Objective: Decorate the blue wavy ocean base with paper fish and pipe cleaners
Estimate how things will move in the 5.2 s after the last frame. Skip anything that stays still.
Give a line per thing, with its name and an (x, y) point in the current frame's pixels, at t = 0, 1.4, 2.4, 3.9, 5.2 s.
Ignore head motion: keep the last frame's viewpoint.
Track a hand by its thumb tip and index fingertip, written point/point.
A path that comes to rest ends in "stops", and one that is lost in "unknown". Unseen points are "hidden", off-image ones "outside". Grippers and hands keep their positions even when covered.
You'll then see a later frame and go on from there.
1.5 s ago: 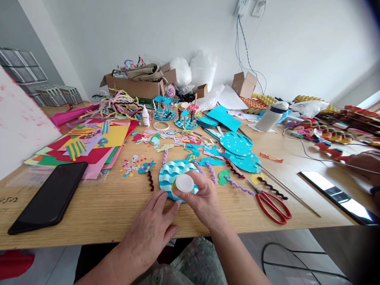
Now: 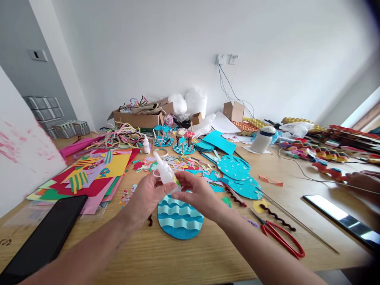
small white glue bottle: (166, 173) (163, 146) stops
blue paper fish on brown pipe cleaner: (150, 219) (150, 219) (146, 210) (169, 203) (169, 207)
left hand: (178, 182)/(176, 177) (162, 148)/(160, 147) (155, 191)/(154, 190) (170, 217)/(170, 223) (175, 224)/(170, 221)
right hand: (169, 196)/(169, 180) (196, 183)/(190, 182) (170, 203)/(163, 204) (169, 217)/(168, 219) (171, 222)/(168, 227)

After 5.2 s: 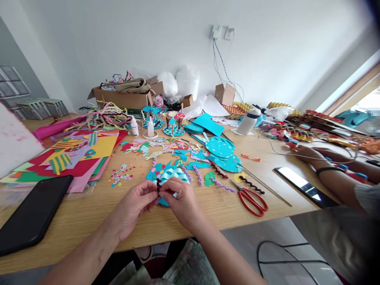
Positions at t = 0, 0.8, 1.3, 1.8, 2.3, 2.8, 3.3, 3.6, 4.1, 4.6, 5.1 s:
blue paper fish on brown pipe cleaner: (159, 181) (143, 181) (154, 179) (150, 177) (146, 176) (145, 177) (152, 173) (139, 170) (127, 174) (126, 177) (125, 183)
paper fish on dark red pipe cleaner: (217, 169) (215, 165) (207, 165) (219, 164) (227, 175) stops
green paper fish on purple pipe cleaner: (216, 183) (216, 183) (216, 183) (216, 183) (216, 183) (216, 181) (217, 170) (221, 173) hidden hidden hidden
blue spotted paper fish on purple pipe cleaner: (196, 171) (196, 171) (196, 171) (196, 171) (196, 171) (196, 171) (196, 171) (196, 171) (196, 171) (199, 171) (203, 165)
left hand: (163, 192)/(159, 191) (154, 197)/(152, 194) (170, 197)/(168, 194) (163, 197)/(164, 196) (158, 197)/(156, 195) (155, 198)/(153, 196) (162, 195)/(162, 193) (151, 192)/(152, 189) (144, 195)/(144, 189) (148, 200)/(142, 198) (148, 200)/(141, 201)
right hand: (160, 192)/(157, 196) (220, 171)/(217, 174) (208, 169)/(208, 171) (222, 169)/(219, 172) (222, 183)/(221, 184) (224, 186)/(224, 189) (217, 178)/(218, 184) (219, 177)/(221, 185) (206, 178)/(205, 183) (199, 171)/(202, 178) (203, 170)/(201, 174)

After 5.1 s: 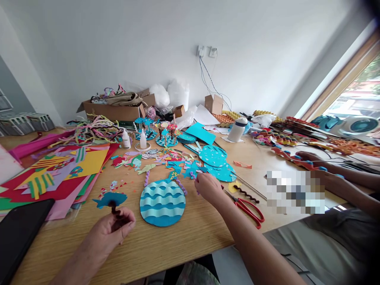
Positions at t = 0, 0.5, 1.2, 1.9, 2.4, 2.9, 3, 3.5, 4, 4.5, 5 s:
blue paper fish on brown pipe cleaner: (113, 206) (146, 195) (161, 195) (155, 190) (151, 192) (154, 192) (154, 192) (157, 195) (148, 189) (147, 184) (150, 194)
blue spotted paper fish on purple pipe cleaner: (197, 177) (191, 176) (192, 187) (176, 228) (198, 195) (184, 193) (185, 193) (174, 187) (186, 177) (190, 199) (190, 202)
left hand: (140, 223)/(131, 224) (171, 219)/(167, 220) (189, 214)/(183, 217) (178, 207)/(168, 213) (176, 209)/(172, 213) (177, 209)/(171, 216) (176, 210)/(171, 212) (170, 211)/(168, 210) (163, 204)/(162, 206) (150, 200)/(156, 203) (152, 208)/(152, 209)
right hand: (197, 182)/(195, 187) (190, 182)/(189, 185) (187, 202)/(183, 198) (173, 209)/(168, 215) (177, 201)/(178, 204) (170, 209)/(176, 209) (171, 208)/(178, 206) (159, 213)/(162, 205) (168, 201)/(172, 203) (170, 207)/(174, 205) (173, 217)/(182, 214)

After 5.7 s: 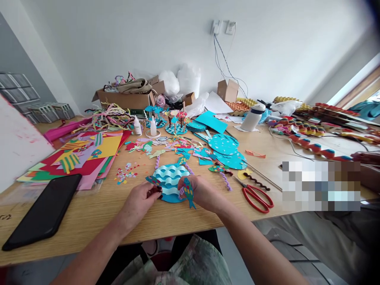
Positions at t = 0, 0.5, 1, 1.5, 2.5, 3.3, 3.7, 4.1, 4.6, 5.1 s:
left hand: (160, 193)/(162, 193) (161, 194)/(164, 193) (166, 194)/(168, 193) (165, 194)/(168, 194) (164, 193)/(166, 198) (165, 192)/(169, 195) (165, 192)/(169, 194) (164, 193)/(168, 194) (165, 193)/(167, 197) (165, 193)/(166, 198)
right hand: (186, 194)/(180, 194) (184, 193)/(179, 195) (183, 194)/(180, 195) (182, 195)/(180, 197) (184, 195)/(179, 194) (180, 197)/(178, 196) (176, 194)/(180, 191) stops

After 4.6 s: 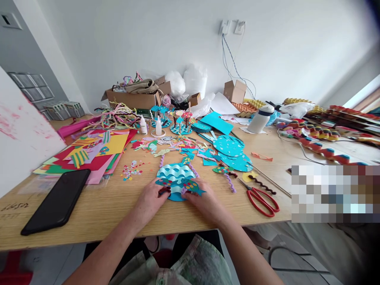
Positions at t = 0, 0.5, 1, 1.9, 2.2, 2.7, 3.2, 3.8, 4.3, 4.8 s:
left hand: (169, 191)/(170, 195) (169, 191)/(170, 196) (169, 192)/(171, 196) (169, 191)/(170, 197) (168, 191)/(168, 195) (166, 191)/(168, 193) (162, 201)/(170, 199) stops

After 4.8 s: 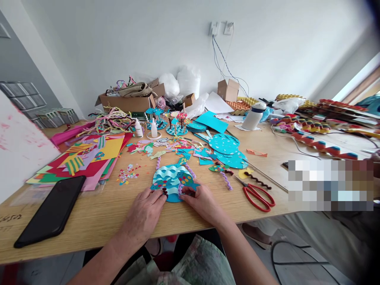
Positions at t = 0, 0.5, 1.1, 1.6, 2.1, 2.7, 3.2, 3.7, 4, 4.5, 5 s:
blue spotted paper fish on purple pipe cleaner: (185, 184) (174, 185) (174, 185) (184, 186) stops
right hand: (181, 195)/(181, 195) (182, 196)/(179, 201) (183, 199)/(180, 203) (183, 201)/(185, 209) stops

